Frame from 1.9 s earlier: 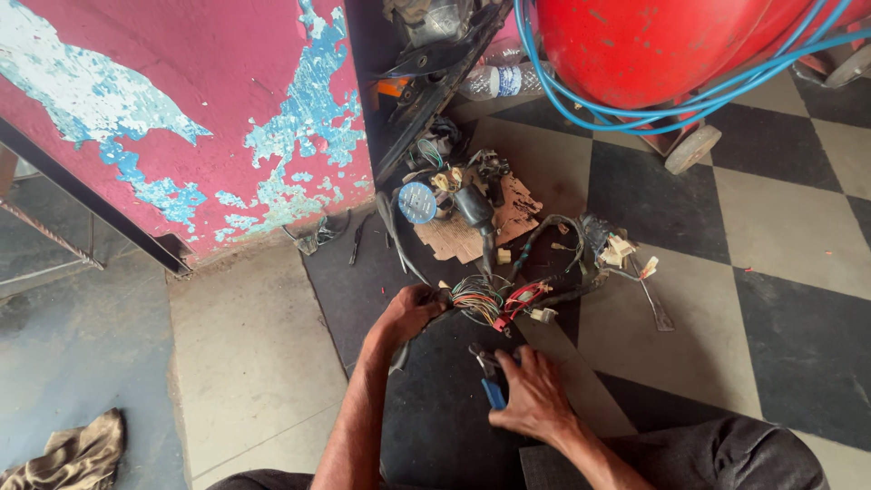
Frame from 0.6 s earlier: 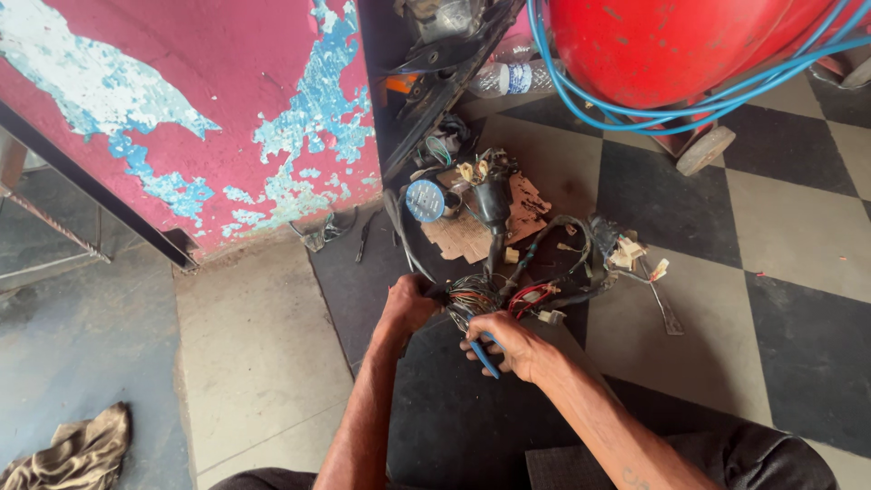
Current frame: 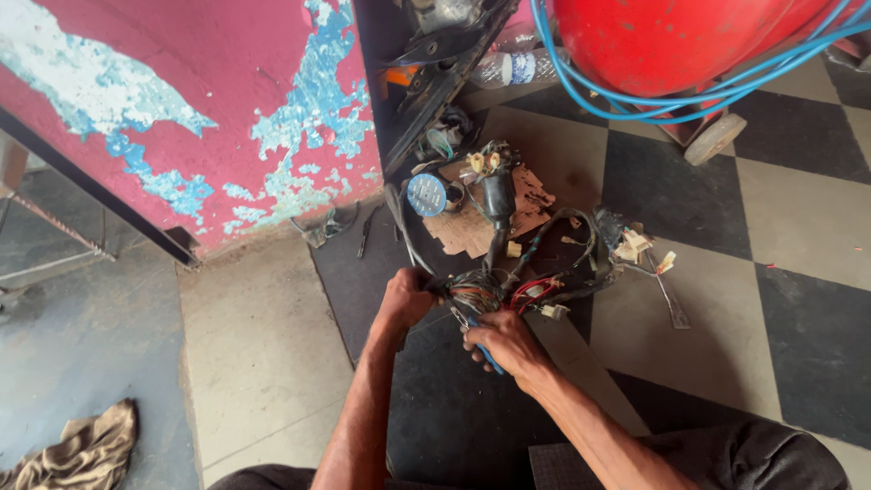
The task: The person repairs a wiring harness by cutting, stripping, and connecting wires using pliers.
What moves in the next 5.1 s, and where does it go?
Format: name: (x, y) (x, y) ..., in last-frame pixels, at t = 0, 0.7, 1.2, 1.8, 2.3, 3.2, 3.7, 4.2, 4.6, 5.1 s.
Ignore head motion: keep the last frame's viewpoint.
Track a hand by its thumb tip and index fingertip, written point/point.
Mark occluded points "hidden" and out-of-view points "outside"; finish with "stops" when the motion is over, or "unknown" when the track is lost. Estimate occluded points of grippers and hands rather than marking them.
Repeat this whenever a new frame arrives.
blue-handled pliers: (478, 340) (475, 347) (475, 340) (472, 345) (467, 348) (468, 345) (450, 352) (453, 360) (470, 337) (466, 333)
left hand: (435, 298)/(436, 289) (438, 296)/(435, 293) (431, 301)/(436, 300) (428, 308)/(435, 303) (430, 313)/(427, 306) (436, 310)/(436, 301) (429, 301)/(435, 287) (436, 288)/(429, 281) (428, 285)/(424, 287) (441, 282)/(436, 285)
right hand: (469, 335)/(466, 341) (462, 335)/(464, 341) (459, 334)/(458, 338) (459, 331)/(454, 335) (449, 333)/(446, 338) (450, 317)/(445, 321) (447, 327)/(453, 327) (445, 400)/(465, 319) (473, 359)/(472, 324) (466, 334)/(453, 320)

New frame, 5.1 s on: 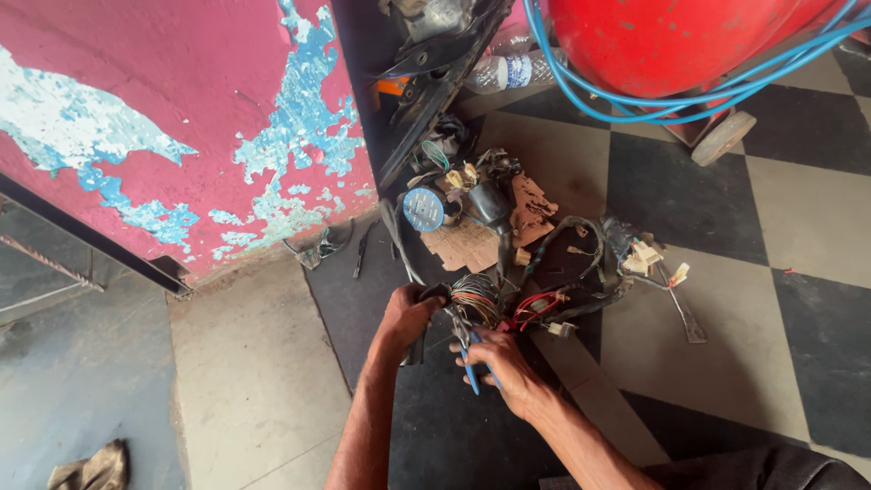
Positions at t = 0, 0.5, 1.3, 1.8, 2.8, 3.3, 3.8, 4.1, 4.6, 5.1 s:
blue-handled pliers: (470, 354) (468, 354) (460, 350) (459, 343) (459, 353) (452, 352) (455, 362) (469, 372) (473, 383) (508, 326)
left hand: (443, 299)/(438, 301) (433, 304)/(433, 298) (433, 303)/(425, 299) (433, 303)/(431, 303) (435, 305)/(432, 304) (435, 309)/(436, 304) (432, 312)/(434, 307) (429, 311)/(432, 307) (424, 318)/(422, 298) (437, 314)/(441, 306)
right hand: (470, 356)/(456, 340) (460, 346)/(461, 347) (454, 347)/(453, 345) (445, 344)/(446, 347) (441, 341)/(443, 341) (443, 333)/(436, 337) (437, 342)/(433, 339) (455, 352)/(446, 347) (451, 359)/(450, 362) (485, 315)/(486, 318)

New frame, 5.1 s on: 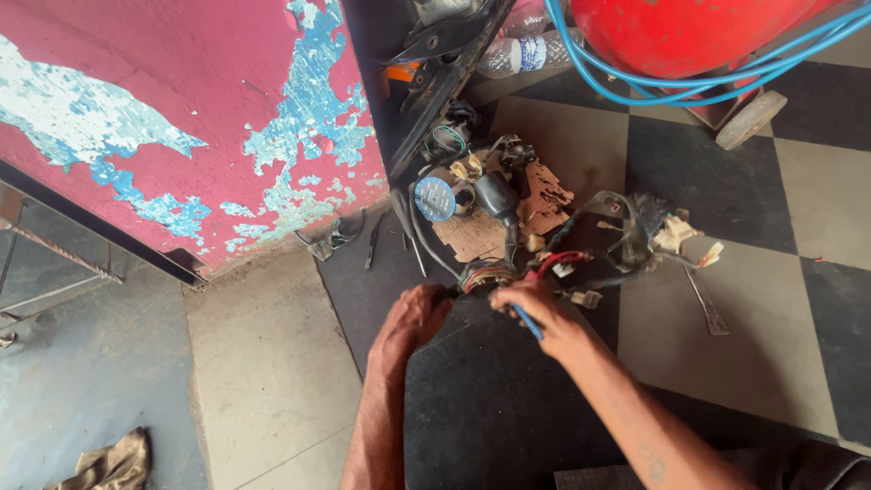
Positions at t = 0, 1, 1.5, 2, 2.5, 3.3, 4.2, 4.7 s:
blue-handled pliers: (520, 313) (512, 350) (506, 372) (513, 363) (495, 336) (495, 318) (490, 343) (492, 349)
left hand: (447, 301)/(451, 293) (449, 289)/(449, 289) (451, 288)/(451, 292) (453, 293)/(457, 293) (447, 289)/(449, 287) (445, 288)/(450, 288) (449, 287)/(451, 287) (443, 283)/(444, 283)
right hand: (496, 302)/(497, 305) (502, 335)/(495, 314) (483, 363)/(504, 327) (516, 383)/(525, 328) (489, 319)/(483, 331) (483, 299)/(478, 323) (483, 323)/(478, 334) (485, 331)/(480, 340)

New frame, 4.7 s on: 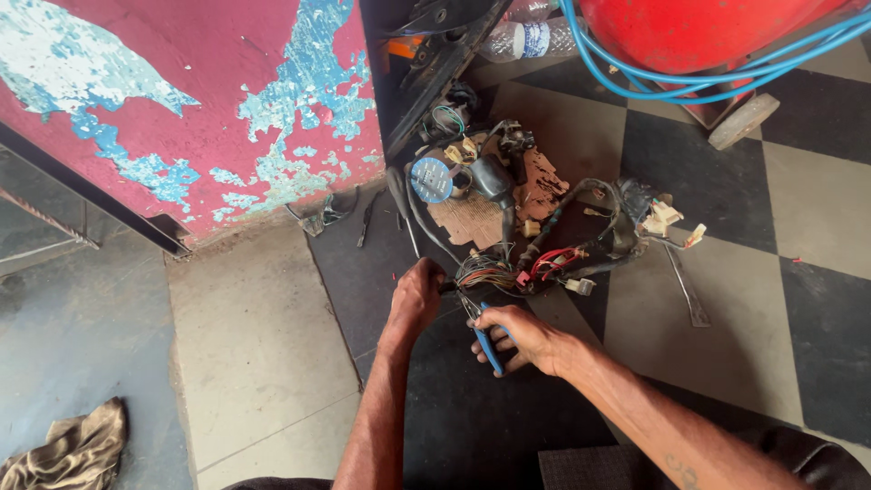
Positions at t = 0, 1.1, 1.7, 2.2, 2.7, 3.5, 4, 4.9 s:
blue-handled pliers: (486, 339) (476, 342) (475, 335) (472, 343) (469, 342) (467, 337) (470, 345) (475, 335)
left hand: (438, 271)/(439, 271) (444, 304)/(436, 289) (442, 306)/(430, 283) (438, 306)/(428, 284) (436, 306)/(427, 284) (436, 308)/(430, 289) (429, 312)/(427, 293) (432, 304)/(436, 301)
right hand: (480, 321)/(473, 330) (467, 341)/(472, 346) (465, 327)/(467, 340) (471, 337)/(460, 335) (458, 336)/(459, 343) (464, 322)/(455, 327) (467, 337)/(460, 343) (470, 325)/(466, 333)

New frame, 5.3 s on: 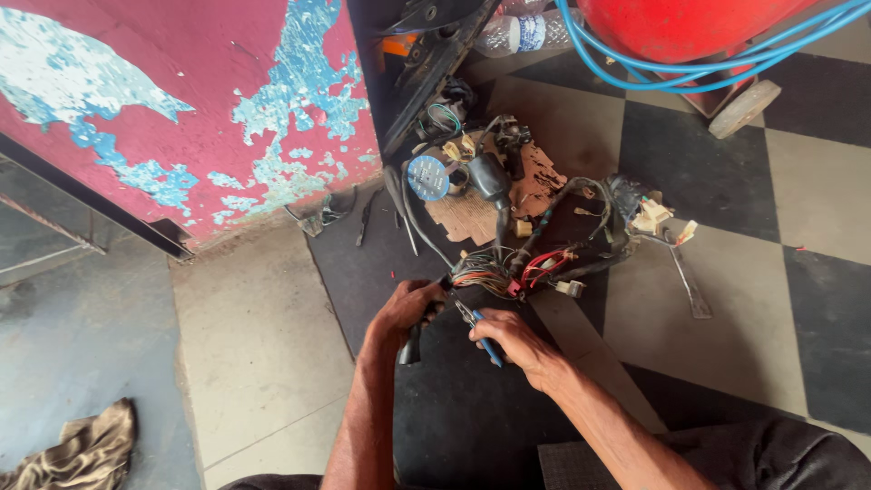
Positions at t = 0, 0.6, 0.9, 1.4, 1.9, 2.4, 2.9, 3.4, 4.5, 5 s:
blue-handled pliers: (482, 335) (471, 336) (469, 332) (466, 329) (467, 335) (471, 331) (470, 334) (472, 361) (512, 323) (519, 334)
wiring harness: (509, 265) (506, 261) (507, 264) (502, 264) (502, 263) (502, 262) (505, 263) (502, 266) (550, 246) (550, 246)
left hand: (441, 289)/(444, 300) (429, 294)/(432, 300) (433, 297)/(434, 301) (427, 298)/(430, 302) (427, 297)/(428, 303) (428, 296)/(430, 301) (429, 297)/(430, 302) (427, 297)/(431, 299) (485, 284)/(488, 281) (480, 291)/(485, 288)
right hand: (474, 333)/(482, 341) (464, 331)/(468, 342) (459, 325)/(463, 337) (459, 316)/(453, 326) (464, 326)/(456, 333) (462, 325)/(460, 336) (464, 326)/(460, 335) (455, 366)/(492, 292) (507, 356)/(524, 327) (531, 368)/(537, 295)

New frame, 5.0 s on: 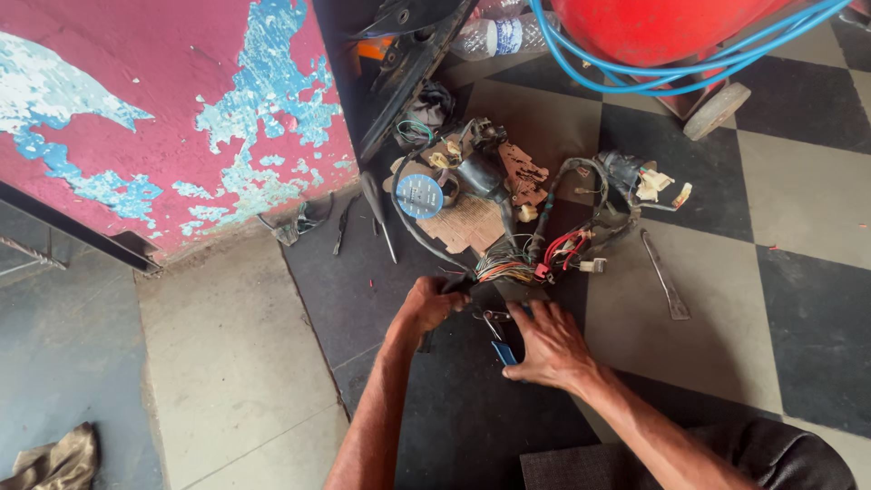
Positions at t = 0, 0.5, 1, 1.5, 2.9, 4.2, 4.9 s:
blue-handled pliers: (501, 343) (499, 333) (498, 322) (497, 328) (493, 331) (484, 329) (480, 332)
wiring harness: (528, 253) (521, 252) (520, 252) (521, 254) (515, 257) stops
left hand: (461, 301)/(465, 298) (456, 296)/(463, 297) (457, 294)/(465, 297) (457, 296)/(463, 299) (449, 297)/(453, 303) (447, 303)/(448, 307) (445, 303)/(446, 307)
right hand: (515, 377)/(517, 303) (510, 345)/(487, 323) (490, 330)/(479, 318) (487, 325)/(480, 320) (487, 328)/(475, 326) (469, 325)/(472, 333) (467, 322)/(466, 330)

